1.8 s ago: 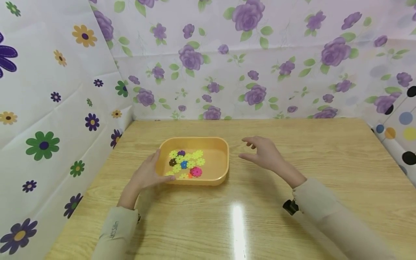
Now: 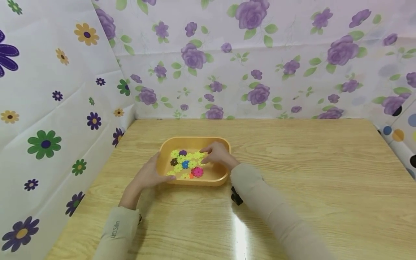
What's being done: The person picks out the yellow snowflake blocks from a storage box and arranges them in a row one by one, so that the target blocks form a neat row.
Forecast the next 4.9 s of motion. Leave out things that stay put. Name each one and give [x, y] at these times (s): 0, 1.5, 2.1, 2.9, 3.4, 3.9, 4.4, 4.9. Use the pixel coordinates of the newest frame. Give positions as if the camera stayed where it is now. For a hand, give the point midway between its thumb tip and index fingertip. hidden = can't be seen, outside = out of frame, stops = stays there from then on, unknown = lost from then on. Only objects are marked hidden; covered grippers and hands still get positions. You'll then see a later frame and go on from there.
yellow snowflake block: [202, 162] [202, 162] [201, 160] [211, 156] [221, 151] [229, 149] [237, 148] [246, 148]
right hand: [199, 157] [203, 160] [201, 157] [209, 151] [219, 147] [228, 144] [236, 143] [244, 145]

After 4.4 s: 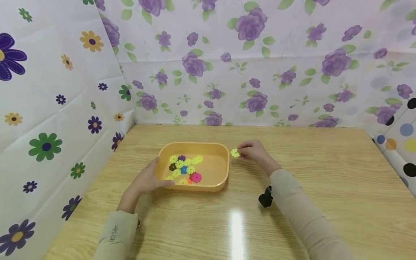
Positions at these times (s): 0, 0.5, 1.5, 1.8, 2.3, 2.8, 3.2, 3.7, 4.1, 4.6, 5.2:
yellow snowflake block: [235, 153] [244, 154] [247, 154] stops
right hand: [234, 149] [243, 150] [244, 147] [239, 148] [226, 149] [211, 153] [200, 157] [192, 164] [189, 168] [189, 168] [190, 171]

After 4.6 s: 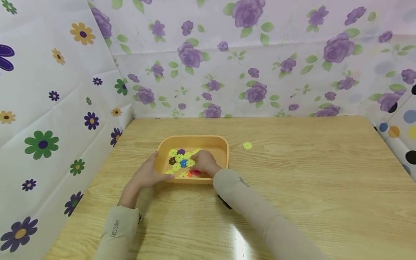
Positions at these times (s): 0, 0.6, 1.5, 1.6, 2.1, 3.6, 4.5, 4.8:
yellow snowflake block: [190, 163] [190, 164] [186, 165] [186, 164] [192, 161] [216, 149] [242, 140] [249, 137]
right hand: [188, 162] [190, 165] [188, 162] [188, 162] [193, 160] [218, 148] [242, 140] [250, 138]

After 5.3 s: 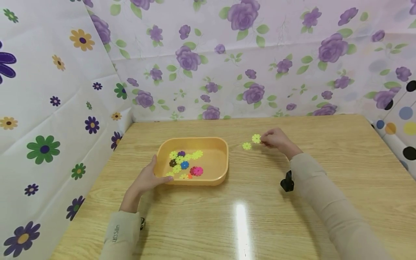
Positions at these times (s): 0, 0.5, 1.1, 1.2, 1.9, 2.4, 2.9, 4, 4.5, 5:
right hand: [257, 139] [259, 144] [263, 141] [260, 138] [239, 140] [222, 147] [206, 155] [184, 171] stops

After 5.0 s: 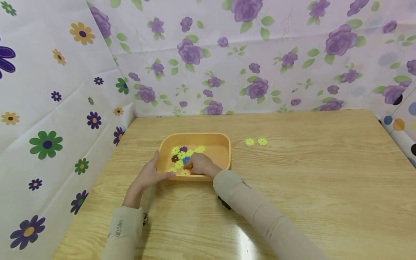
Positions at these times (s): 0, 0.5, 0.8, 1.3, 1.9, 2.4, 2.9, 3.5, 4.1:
yellow snowflake block: [186, 172] [186, 172] [186, 172] [184, 173] [185, 170] [185, 170] [188, 166] [194, 163] [201, 160]
right hand: [186, 169] [184, 170] [183, 170] [184, 171] [185, 170] [184, 166] [188, 160] [193, 159] [201, 156]

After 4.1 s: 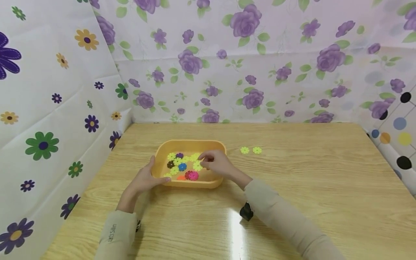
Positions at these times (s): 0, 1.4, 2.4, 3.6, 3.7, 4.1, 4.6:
yellow snowflake block: [198, 165] [232, 159] [262, 147] [271, 150] stops
right hand: [197, 162] [230, 154] [260, 144] [272, 145] [271, 145] [266, 144] [255, 145]

